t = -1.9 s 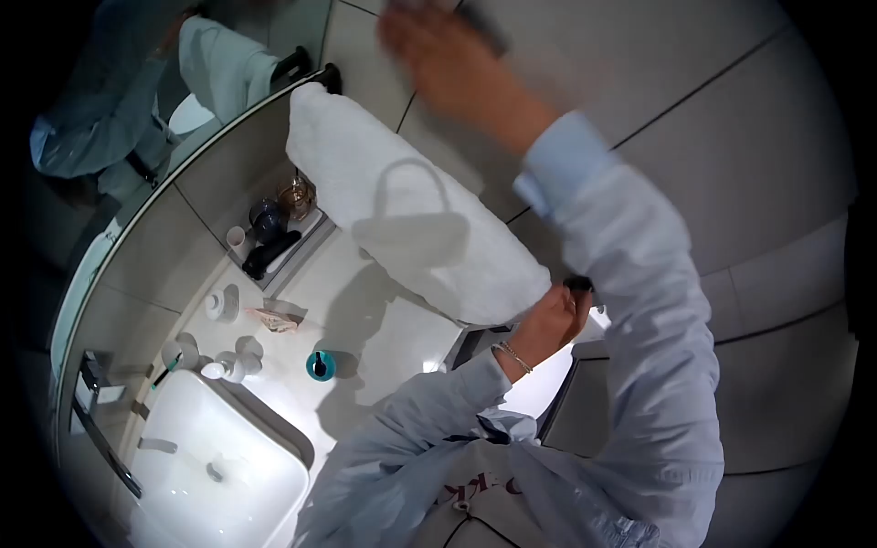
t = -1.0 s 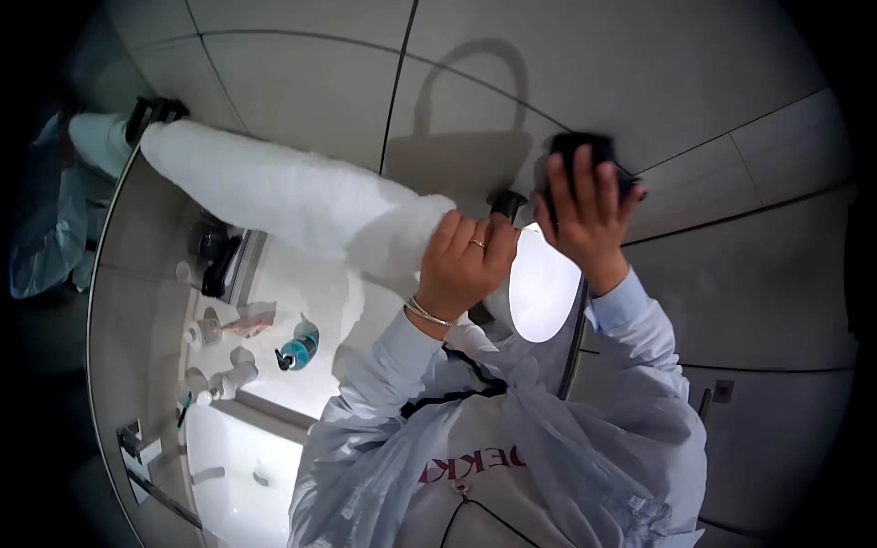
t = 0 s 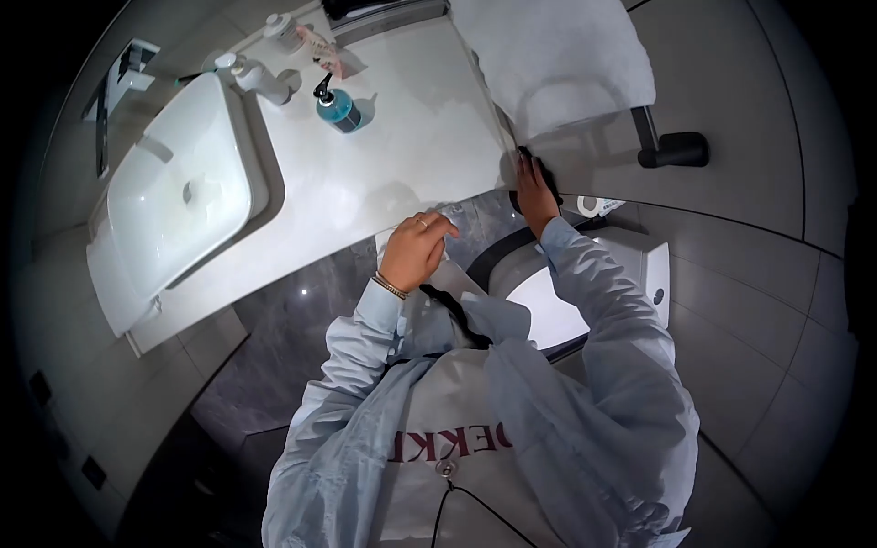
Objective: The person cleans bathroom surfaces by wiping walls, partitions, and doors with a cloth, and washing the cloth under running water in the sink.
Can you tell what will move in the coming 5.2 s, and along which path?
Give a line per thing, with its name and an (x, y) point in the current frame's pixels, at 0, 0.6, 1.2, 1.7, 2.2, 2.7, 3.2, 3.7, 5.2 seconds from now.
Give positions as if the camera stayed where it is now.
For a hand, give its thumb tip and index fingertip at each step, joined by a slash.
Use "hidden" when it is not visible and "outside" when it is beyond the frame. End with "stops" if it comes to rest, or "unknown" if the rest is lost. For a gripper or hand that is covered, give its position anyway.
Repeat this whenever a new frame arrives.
dark blue cloth: (540, 178) (520, 110) (494, 103) (453, 204) (297, 355) (249, 418) (219, 440) (162, 423) hidden
left hand: (437, 238)/(451, 233) (402, 217)/(374, 192) (406, 225)/(383, 191) (385, 216)/(390, 200) (341, 365)/(271, 337) (219, 433)/(213, 400) (220, 445)/(200, 436) (159, 417)/(146, 418) (125, 454)/(119, 466)
right hand: (523, 189)/(521, 163) (506, 127)/(494, 100) (487, 120)/(465, 94) (457, 191)/(451, 167) (278, 326)/(245, 309) (235, 396)/(226, 375) (217, 412)/(214, 425) (153, 402)/(159, 417) unknown

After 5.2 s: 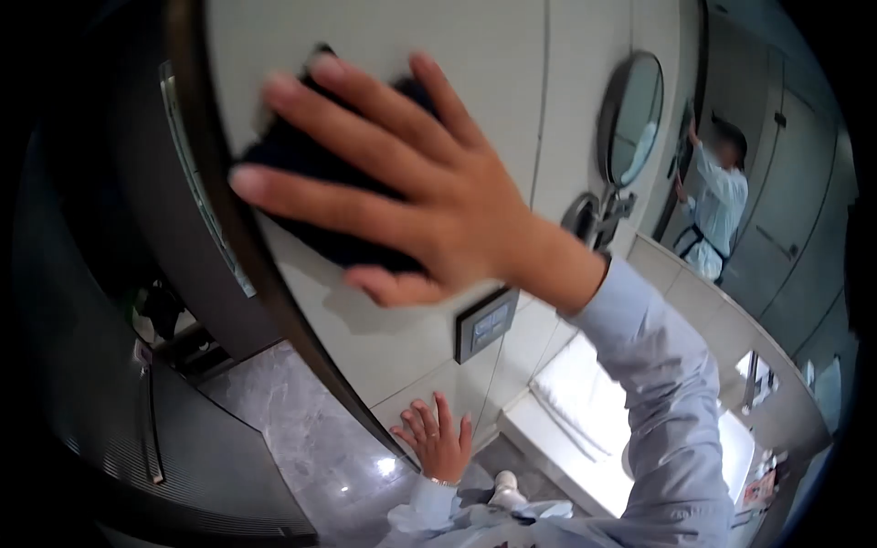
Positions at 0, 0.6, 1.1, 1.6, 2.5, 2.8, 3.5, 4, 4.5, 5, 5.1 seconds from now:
dark blue cloth: (343, 171) (383, 313) (437, 321) (514, 357) (522, 434) (609, 445) (698, 465) (689, 473) (703, 465) stops
left hand: (466, 420)/(439, 395) (463, 451)/(418, 422) (449, 484)/(410, 456) (443, 484)/(421, 451) (476, 493)/(472, 490) (565, 477)/(559, 484) (689, 473)/(696, 455) (675, 481)/(686, 464) (704, 464)/(697, 471) (704, 474)/(699, 474) (694, 479)/(690, 474)
right hand: (348, 283)/(280, 166) (363, 381)/(335, 328) (417, 343)/(437, 273) (505, 365)/(534, 334) (537, 423)/(514, 420) (626, 437)/(609, 429) (690, 474)/(701, 461) (687, 481)/(693, 463) (705, 477)/(716, 453) (711, 466)/(713, 449) (705, 467)/(708, 453)

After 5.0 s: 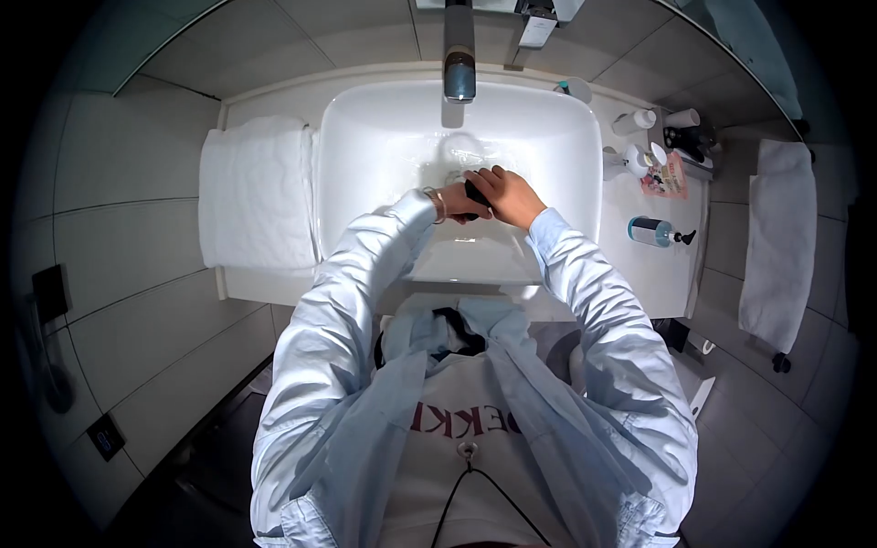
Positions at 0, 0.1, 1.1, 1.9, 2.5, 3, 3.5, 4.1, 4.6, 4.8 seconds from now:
dark blue cloth: (476, 195) (475, 194) (464, 199) (475, 202) (460, 228) (454, 243) (438, 250) (483, 231) stops
left hand: (487, 213)/(483, 211) (481, 218)/(473, 208) (483, 211)/(480, 200) (468, 201)/(468, 198) (462, 214)/(468, 212) (457, 223)/(462, 221) (428, 253)/(444, 231) (347, 220)/(337, 165) (335, 177)/(328, 154) (338, 181)/(333, 155)
right hand: (491, 198)/(468, 174) (484, 199)/(467, 179) (486, 200)/(481, 160) (471, 201)/(474, 200) (455, 225)/(447, 219) (445, 229)/(442, 243) (439, 258)/(436, 255) (477, 246)/(478, 254) stops

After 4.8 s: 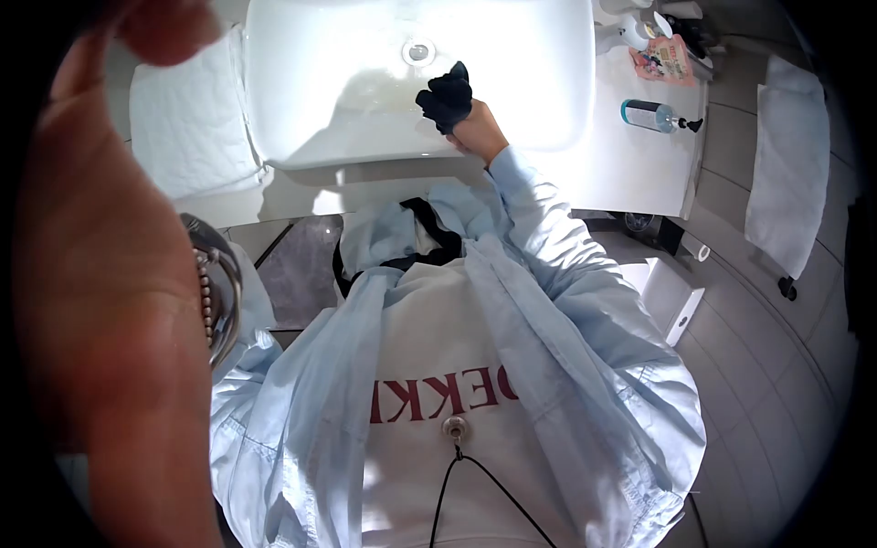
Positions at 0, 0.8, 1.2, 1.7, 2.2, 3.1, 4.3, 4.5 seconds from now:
dark blue cloth: (447, 99) (303, 173) (236, 320) (220, 367) (196, 392) (153, 392) (159, 480) hidden
left hand: (233, 29)/(233, 8) (266, 163)/(291, 153) (215, 316)/(220, 291) (222, 379)/(221, 365) (206, 403)/(204, 394) (144, 397)/(147, 388) (162, 466)/(153, 476) (130, 458)/(114, 452)
right hand: (442, 115)/(445, 125) (319, 192)/(292, 153) (246, 348)/(224, 321) (222, 375)/(218, 360) (185, 389)/(189, 382) (137, 380)/(146, 370) (171, 497)/(155, 487) unknown

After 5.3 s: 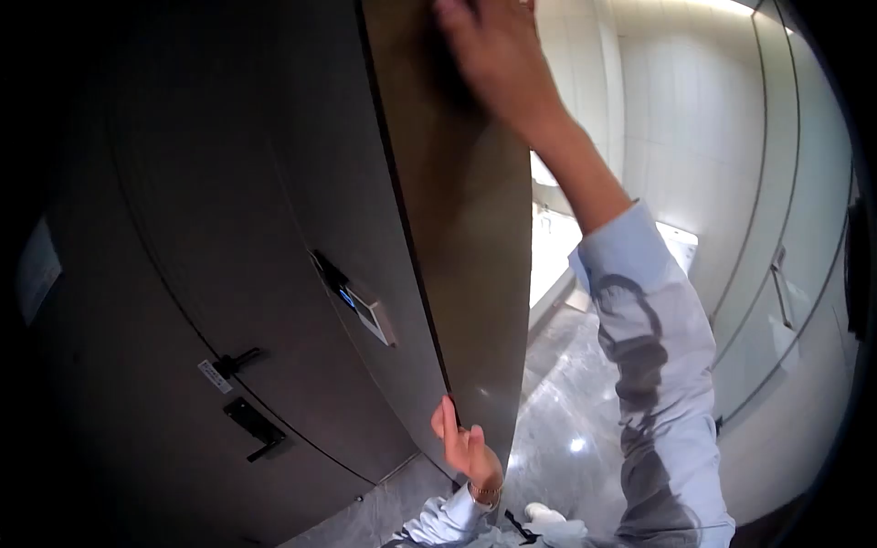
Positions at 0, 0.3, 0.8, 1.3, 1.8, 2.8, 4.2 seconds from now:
dark blue cloth: (459, 34) (405, 253) (471, 284) (469, 356) (483, 415) (493, 452) (500, 471)
left hand: (477, 425)/(445, 394) (476, 450)/(444, 411) (464, 455)/(440, 412) (440, 470)/(435, 416) (433, 493)/(419, 456) (516, 473)/(515, 460) (476, 501)/(488, 493)
right hand: outside (387, 310)/(381, 198) (462, 315)/(503, 235) (458, 393)/(474, 339) (464, 441)/(493, 405) (488, 457)/(501, 453) (498, 473)/(499, 476)

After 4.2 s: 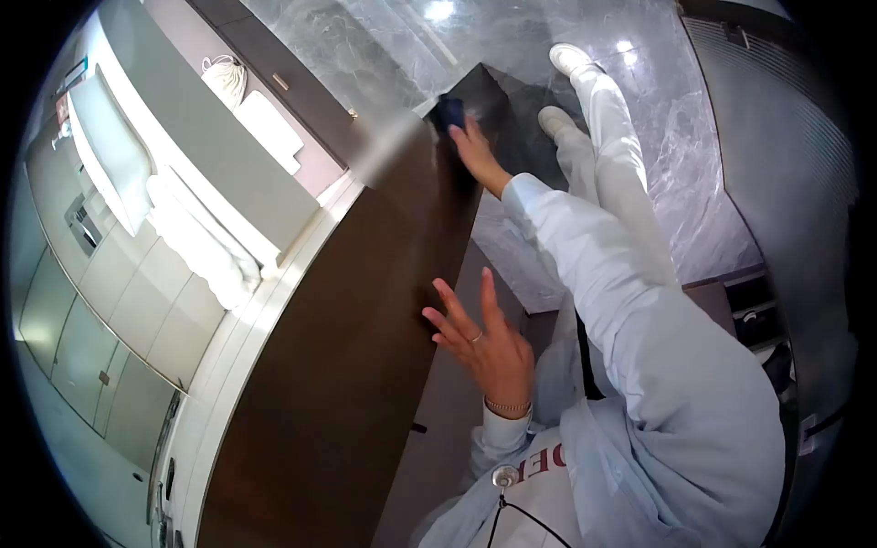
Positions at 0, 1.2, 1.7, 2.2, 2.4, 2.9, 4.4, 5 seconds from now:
dark blue cloth: (449, 116) (821, 308) hidden hidden hidden hidden hidden hidden
left hand: (496, 323)/(488, 276) (610, 454)/(659, 456) unknown
right hand: (451, 130)/(460, 115) (820, 354)/(817, 238) unknown

